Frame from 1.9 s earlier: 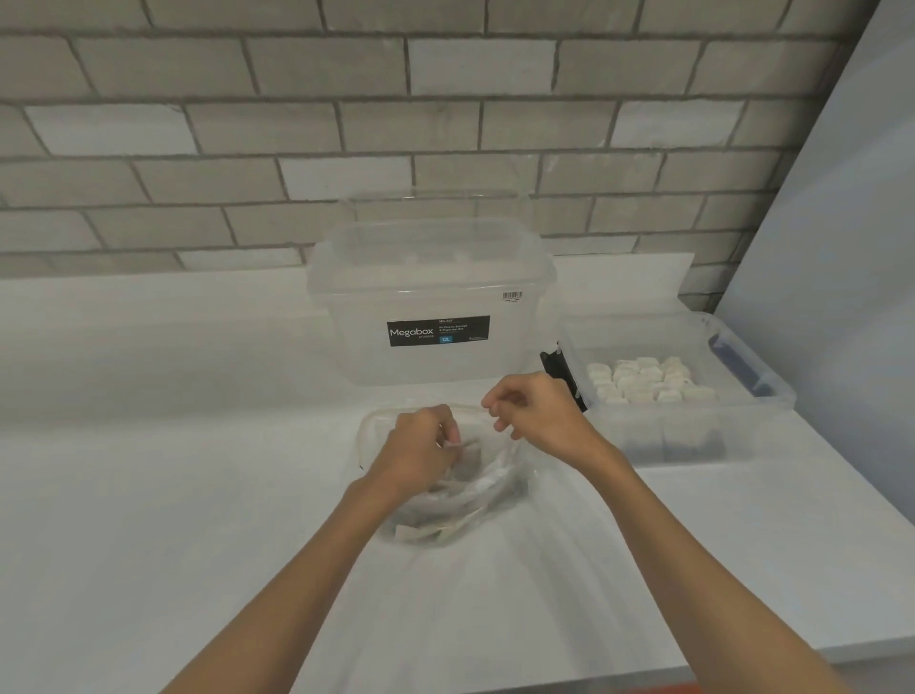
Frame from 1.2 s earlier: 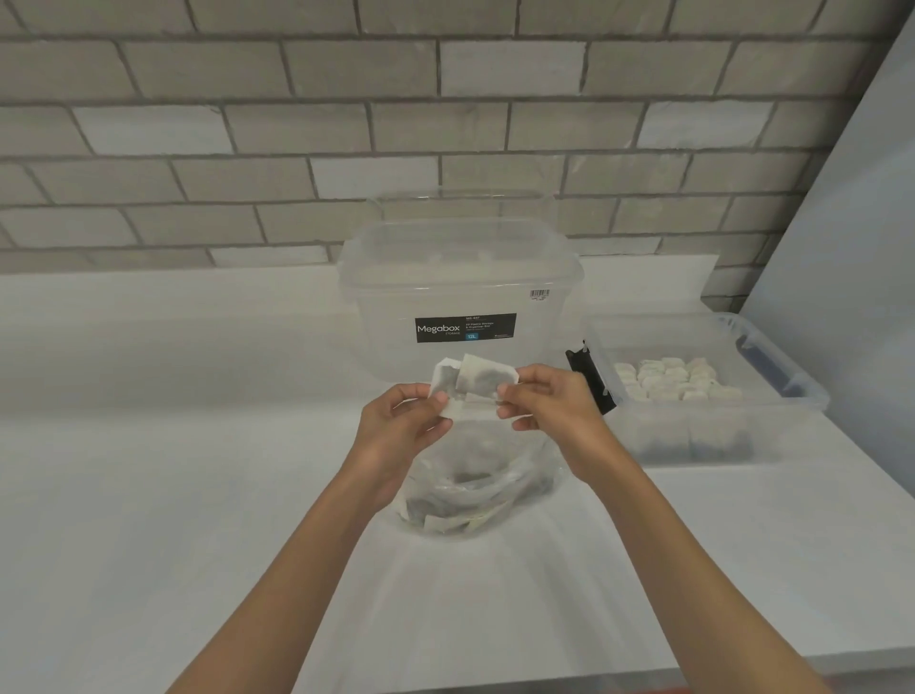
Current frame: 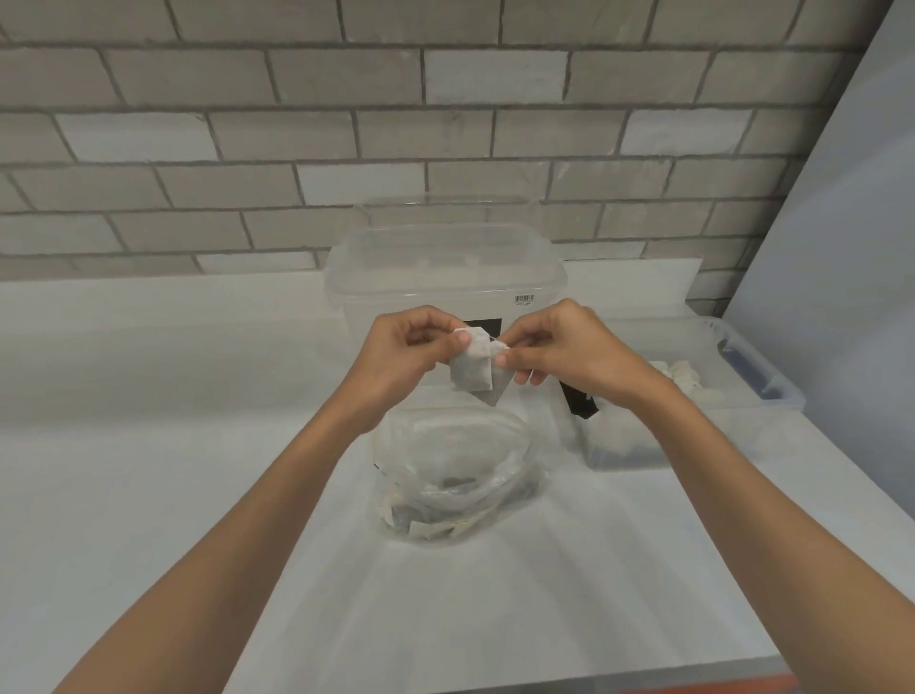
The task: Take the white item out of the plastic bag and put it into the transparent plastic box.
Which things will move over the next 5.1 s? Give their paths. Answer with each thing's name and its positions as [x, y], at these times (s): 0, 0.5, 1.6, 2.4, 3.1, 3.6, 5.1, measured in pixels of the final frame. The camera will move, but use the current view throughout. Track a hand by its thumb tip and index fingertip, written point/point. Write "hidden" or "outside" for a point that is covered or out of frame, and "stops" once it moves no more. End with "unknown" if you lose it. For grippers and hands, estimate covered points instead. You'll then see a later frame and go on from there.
clear plastic bag: [456, 474] [456, 474] [456, 474] [456, 474] [456, 474] [455, 484] [459, 493]
white tea bag: [470, 361] [591, 333] hidden hidden hidden hidden hidden
white tea bag: [495, 378] [648, 338] [675, 406] hidden hidden hidden hidden
left hand: [469, 334]/[467, 335] [588, 302]/[593, 305] [621, 399]/[628, 411] [644, 357]/[648, 354] [475, 369]/[481, 373] [460, 480]/[454, 468] [462, 407]/[452, 392]
right hand: [498, 360]/[494, 356] [662, 318]/[649, 315] [688, 396]/[673, 398] [682, 402]/[661, 405] [525, 356]/[510, 363] [493, 467]/[471, 462] [475, 405]/[470, 400]

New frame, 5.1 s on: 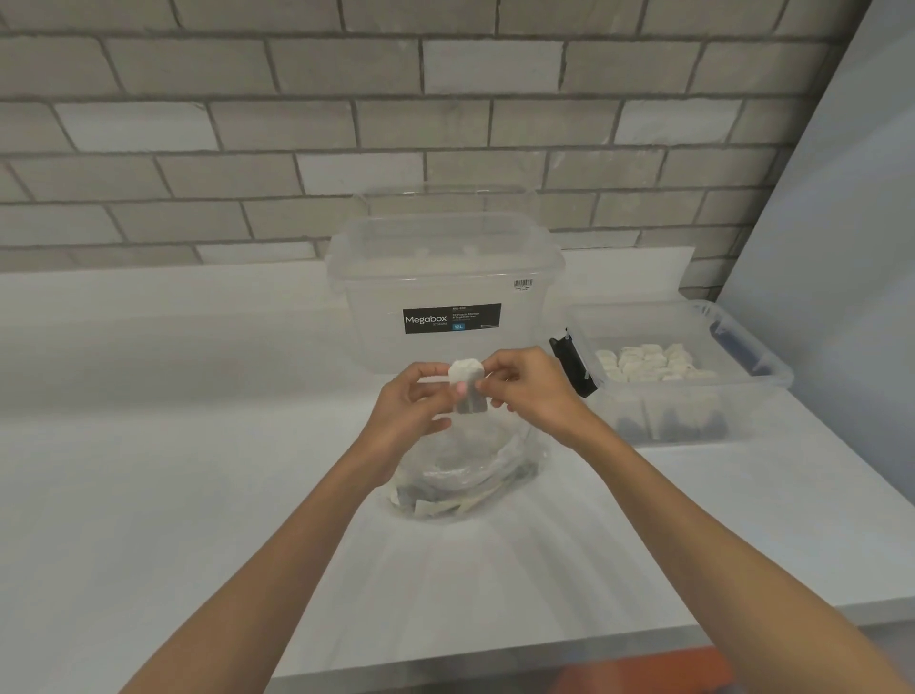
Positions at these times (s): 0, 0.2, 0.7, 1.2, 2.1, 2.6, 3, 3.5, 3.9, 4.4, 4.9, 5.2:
white tea bag: [467, 385] [465, 411] [448, 445] [452, 447] [450, 442] [438, 451] [434, 433] [461, 375] [589, 295] [615, 338] [601, 353] [601, 353]
white tea bag: hidden hidden hidden hidden hidden hidden [478, 454] [532, 363] [649, 300] [649, 338] [619, 352] [619, 353]
left hand: [467, 384]/[456, 371] [459, 385]/[456, 387] [449, 431]/[450, 437] [453, 432]/[452, 435] [448, 414]/[445, 423] [437, 417]/[436, 426] [432, 404]/[430, 410] [468, 352]/[470, 348] [596, 271]/[602, 271] [610, 320]/[619, 325] [587, 319]/[599, 322] [585, 320]/[601, 321]
right hand: [479, 383]/[473, 379] [471, 402]/[466, 397] [523, 437]/[506, 435] [513, 450]/[494, 460] [490, 456]/[470, 464] [479, 476]/[468, 500] [485, 444]/[485, 440] [536, 361]/[530, 338] [642, 284]/[643, 279] [665, 314]/[646, 316] [640, 326]/[619, 332] [633, 326]/[621, 335]

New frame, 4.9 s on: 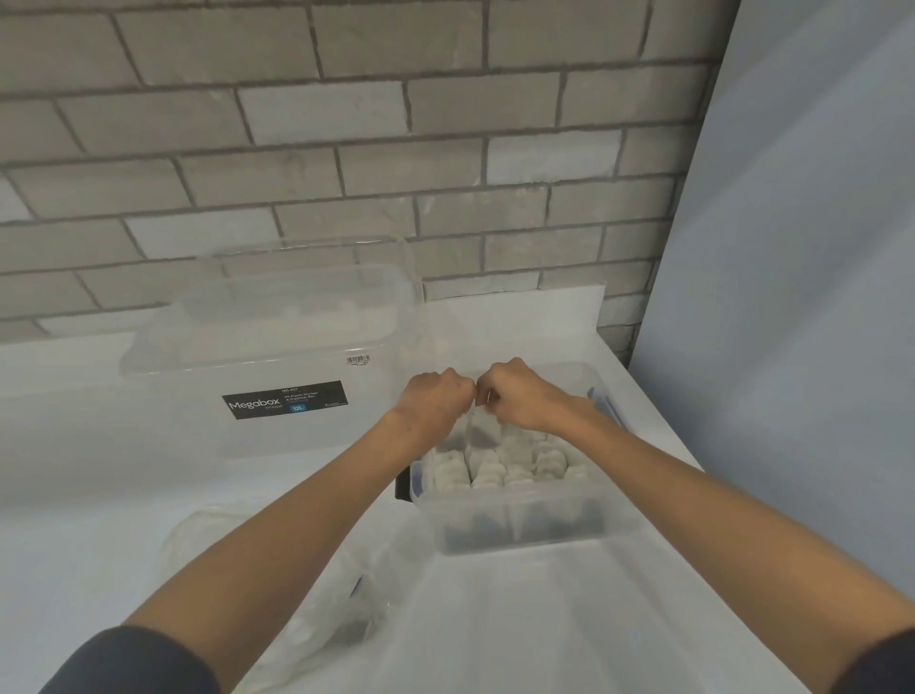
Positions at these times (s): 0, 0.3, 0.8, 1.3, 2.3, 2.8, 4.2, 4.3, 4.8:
clear plastic bag: [293, 601] [293, 601] [293, 601] [293, 601] [282, 597] [276, 599] [270, 613] stops
white tea bag: hidden hidden hidden hidden hidden hidden [168, 598] [162, 580] [133, 546]
white tea bag: hidden hidden hidden hidden hidden hidden [227, 544] [229, 524] [236, 518]
left hand: [438, 394]/[460, 394] [438, 395]/[461, 393] [436, 391]/[456, 380] [412, 363]/[417, 341] [227, 585]/[178, 585] [174, 609]/[165, 572] [151, 545]/[156, 495] [156, 535]/[163, 501] [157, 516]/[163, 513]
right hand: [502, 398]/[483, 404] [494, 399]/[484, 408] [487, 401]/[499, 401] [452, 362]/[460, 362] [249, 615]/[246, 590] [213, 629]/[237, 589] [252, 559]/[245, 569] [250, 546]/[243, 557] [233, 542]/[234, 556]

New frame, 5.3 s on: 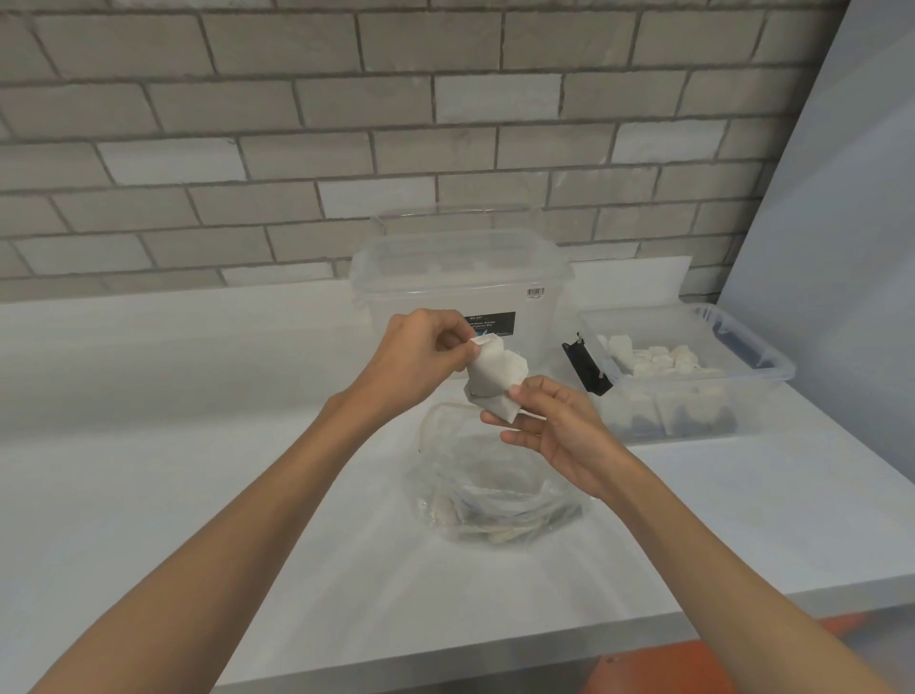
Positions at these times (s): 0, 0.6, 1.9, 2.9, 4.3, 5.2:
white tea bag: [486, 363] [523, 347] [644, 353] [635, 358] stops
white tea bag: [509, 375] [555, 348] [728, 298] [692, 297] [666, 356] [663, 354]
white tea bag: [502, 403] [555, 373] [729, 311] [697, 310] [754, 292] [728, 299]
left hand: [475, 344]/[475, 346] [509, 328]/[516, 315] [639, 329]/[643, 335] [654, 300]/[649, 308] [653, 333]/[663, 337] [728, 306]/[716, 298]
right hand: [505, 390]/[515, 397] [554, 361]/[559, 364] [739, 304]/[749, 303] [706, 304]/[708, 301] [749, 298]/[739, 291] [726, 300]/[727, 295]

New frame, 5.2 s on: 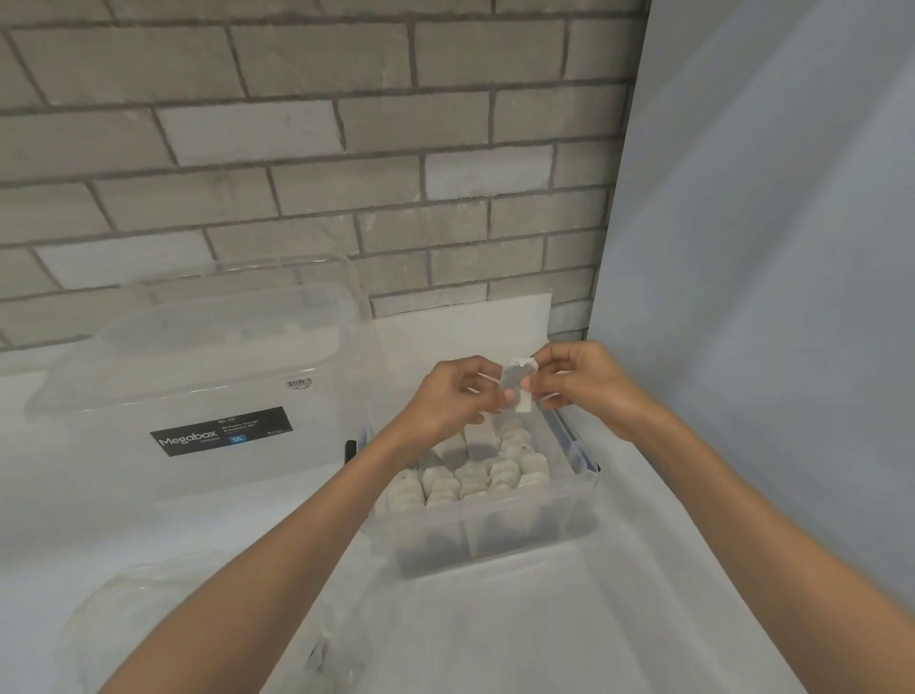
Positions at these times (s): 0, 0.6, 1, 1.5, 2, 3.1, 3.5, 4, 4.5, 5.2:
clear plastic bag: [207, 632] [207, 632] [207, 632] [207, 632] [207, 632] [207, 632] [230, 667] [215, 675] [233, 652] [233, 652]
white tea bag: [518, 384] [509, 428] stops
white tea bag: hidden hidden hidden hidden hidden hidden hidden outside [89, 664] [58, 654]
left hand: [518, 392]/[511, 379] [458, 408]/[456, 401] [427, 425]/[413, 411] [429, 412]/[438, 413] [431, 408]/[437, 407] [165, 515]/[167, 521] [160, 645]/[177, 629] [114, 667]/[153, 639] [46, 650]/[61, 649] [39, 634]/[47, 623]
right hand: [520, 382]/[522, 376] [514, 404]/[500, 406] [528, 401]/[507, 399] [536, 400]/[511, 401] [532, 403]/[519, 407] [194, 502]/[192, 510] [181, 688]/[192, 675] [176, 685]/[176, 678] [106, 667]/[122, 655] [76, 661]/[91, 643]

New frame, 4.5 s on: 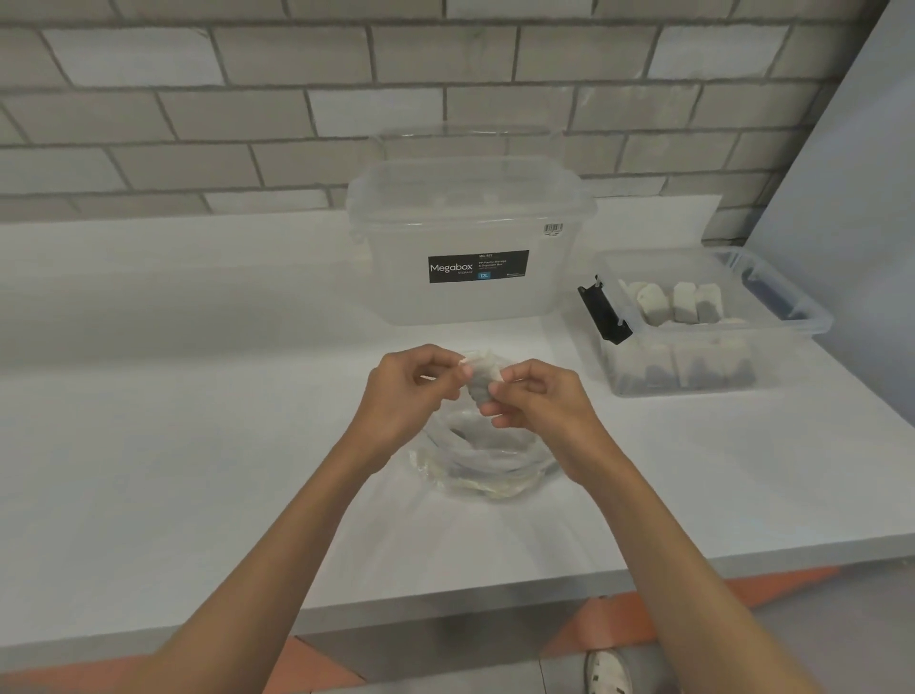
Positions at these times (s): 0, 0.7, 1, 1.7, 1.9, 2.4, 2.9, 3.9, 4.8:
white tea bag: [485, 381] [472, 368] [437, 392] [449, 348] [518, 322] [639, 259] [698, 247] [655, 312] [667, 299]
white tea bag: hidden hidden hidden [515, 332] [557, 296] [682, 230] [750, 238] [676, 315] [698, 298]
left hand: [471, 362]/[469, 367] [470, 349]/[469, 345] [443, 368]/[444, 373] [430, 326]/[449, 327] [529, 308]/[523, 301] [652, 245]/[644, 248] [687, 232]/[695, 220] [634, 293]/[640, 292] [652, 245]/[645, 237]
right hand: [490, 387]/[494, 384] [484, 375]/[479, 370] [468, 427]/[458, 415] [527, 345]/[530, 334] [555, 321]/[547, 317] [682, 218]/[685, 190] [733, 225]/[731, 227] [688, 302]/[668, 296] [683, 246]/[674, 245]

